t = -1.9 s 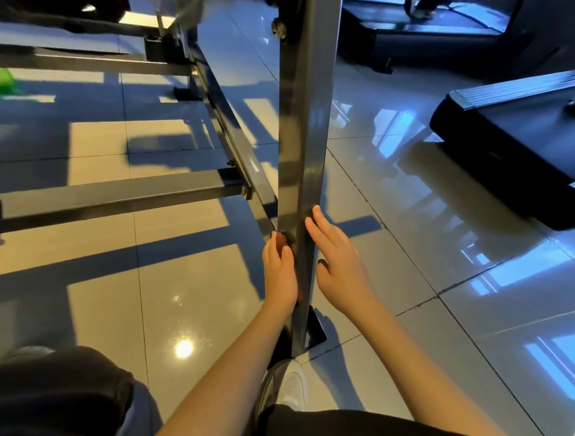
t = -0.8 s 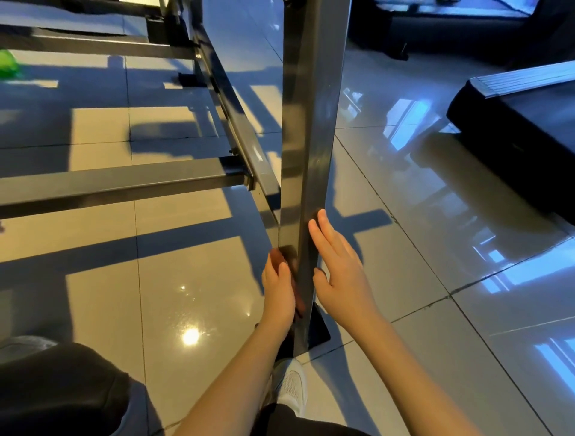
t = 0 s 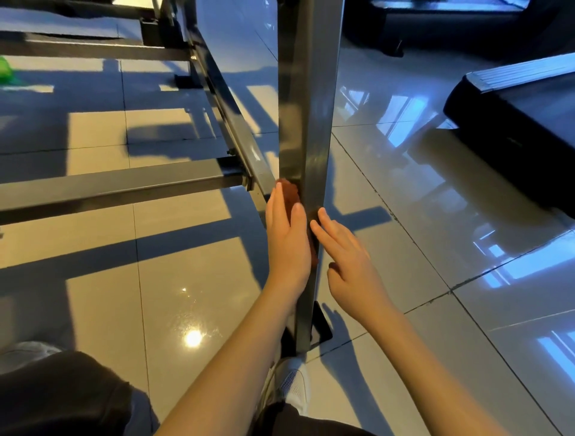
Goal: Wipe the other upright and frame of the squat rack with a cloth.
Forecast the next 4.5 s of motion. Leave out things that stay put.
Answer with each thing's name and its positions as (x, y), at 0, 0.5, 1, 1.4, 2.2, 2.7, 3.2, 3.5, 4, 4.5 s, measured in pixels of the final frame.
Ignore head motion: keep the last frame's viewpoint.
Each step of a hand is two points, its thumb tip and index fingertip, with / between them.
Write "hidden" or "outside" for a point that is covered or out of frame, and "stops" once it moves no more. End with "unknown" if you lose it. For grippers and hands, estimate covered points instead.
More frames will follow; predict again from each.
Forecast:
reddish-brown cloth: (290, 196) (292, 158) (297, 114) (300, 83) (302, 68) (302, 25) (320, 37) (352, 61) (336, 65) (318, 69)
left hand: (294, 202)/(282, 181) (295, 169)/(277, 143) (303, 125)/(281, 95) (310, 90)/(283, 60) (314, 75)/(283, 40) (315, 33)/outside (329, 52)/(296, 6) (355, 84)/(347, 41) (355, 78)/(317, 38) (345, 88)/(316, 48)
right hand: (331, 260)/(315, 217) (337, 257)/(315, 218) (329, 225)/(321, 178) (342, 201)/(327, 159) (353, 98)/(348, 37) (352, 53)/outside (354, 83)/(349, 59) (359, 70)/(349, 73) (341, 67)/(323, 49) (319, 56)/(316, 24)

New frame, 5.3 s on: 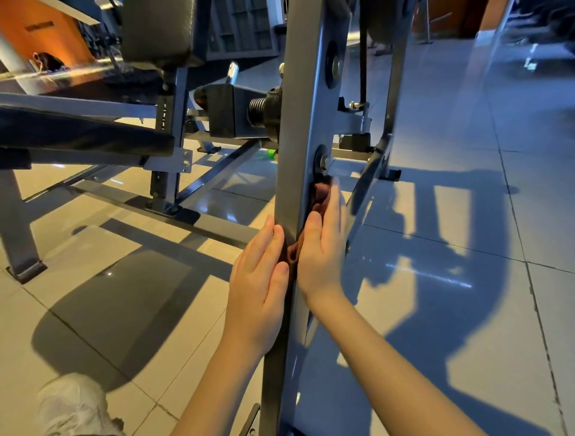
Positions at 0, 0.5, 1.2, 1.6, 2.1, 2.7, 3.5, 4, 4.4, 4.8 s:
reddish-brown cloth: (313, 207) (312, 222) (313, 242) (312, 265) (307, 277) (306, 317) (305, 348) (299, 366) (301, 347) (306, 316)
left hand: (280, 259)/(276, 221) (278, 266)/(276, 229) (274, 283)/(272, 248) (274, 318)/(273, 284) (292, 335)/(278, 298) (287, 360)/(277, 320) (279, 369)/(276, 332) stops
right hand: (315, 210)/(331, 178) (308, 231)/(321, 197) (314, 243)/(320, 210) (307, 267)/(308, 249) (307, 284)/(309, 255) (305, 324)/(310, 297) (300, 358)/(316, 333) (295, 377)/(309, 352) (295, 356)/(304, 338) (306, 320)/(307, 307)

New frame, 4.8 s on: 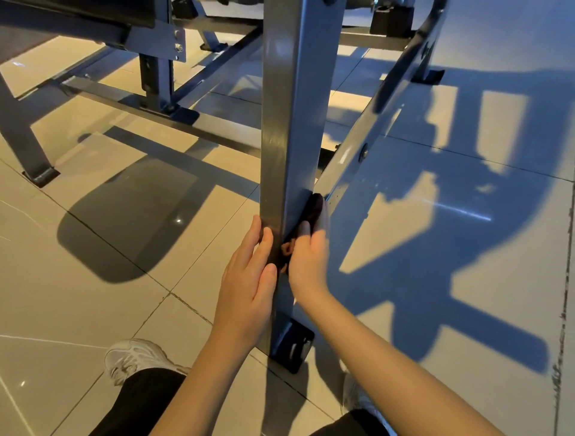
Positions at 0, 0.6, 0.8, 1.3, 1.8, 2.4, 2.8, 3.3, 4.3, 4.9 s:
reddish-brown cloth: (307, 216) (316, 212) (334, 193) (308, 191) (313, 137) (317, 84) (321, 57) (333, 38) outside hidden
left hand: (271, 262)/(266, 222) (273, 258)/(270, 222) (272, 259)/(270, 221) (269, 224)/(266, 183) (269, 199)/(267, 159) (281, 132)/(267, 89) (290, 109)/(265, 63) (307, 41)/(265, 3) outside outside
right hand: (306, 219)/(309, 208) (329, 205)/(322, 185) (348, 183)/(342, 169) (292, 209)/(308, 170) (309, 147)/(322, 100) (310, 108)/(325, 42) (311, 85)/(331, 20) (335, 52)/outside outside unknown

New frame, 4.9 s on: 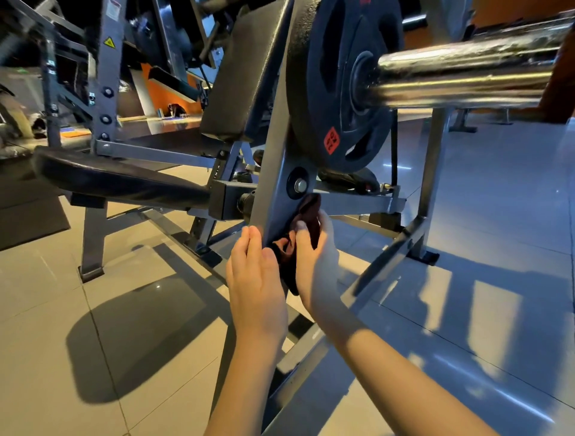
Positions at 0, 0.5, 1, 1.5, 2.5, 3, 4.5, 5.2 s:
reddish-brown cloth: hidden hidden (297, 309) (314, 336) (321, 323) (319, 336) (341, 307) (340, 308)

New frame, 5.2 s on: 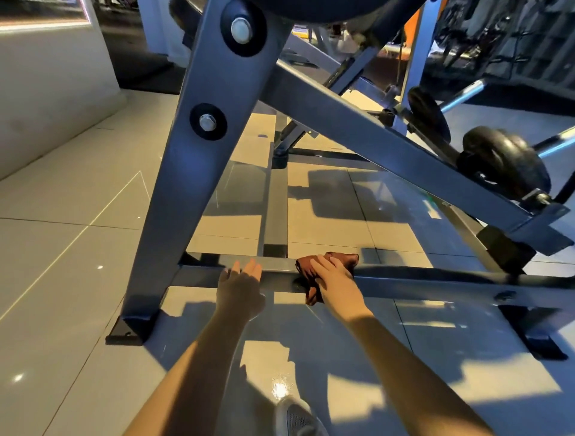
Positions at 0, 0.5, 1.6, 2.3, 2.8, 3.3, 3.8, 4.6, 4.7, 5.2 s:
reddish-brown cloth: (323, 270) (324, 269) (403, 276) (428, 281) (460, 281) (494, 290) (534, 293) (559, 281) (570, 269) outside
left hand: (258, 290)/(255, 271) (272, 311)/(275, 278) (341, 294)/(341, 266) (380, 299)/(378, 266) (428, 294)/(426, 265) (469, 295)/(468, 269) (483, 294)/(483, 270) (535, 238)/(522, 218) (548, 217)/(529, 195) outside
right hand: (317, 278)/(307, 266) (317, 275)/(311, 258) (389, 282)/(388, 260) (423, 290)/(418, 275) (452, 297)/(448, 281) (488, 293)/(476, 270) (522, 311)/(516, 285) (564, 254)/(556, 244) outside outside

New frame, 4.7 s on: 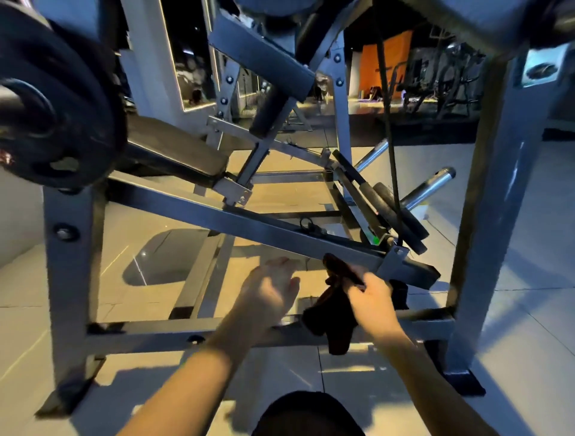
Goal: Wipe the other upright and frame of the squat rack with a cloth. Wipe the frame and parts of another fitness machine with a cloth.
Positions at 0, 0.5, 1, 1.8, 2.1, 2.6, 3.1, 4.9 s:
reddish-brown cloth: (334, 306) (196, 265) (32, 110) (3, 151) outside outside outside outside
left hand: (298, 269)/(300, 252) (91, 206)/(105, 182) outside outside outside outside outside unknown
right hand: (346, 282)/(336, 272) (205, 211)/(191, 195) (18, 30)/(8, 15) outside outside outside outside outside

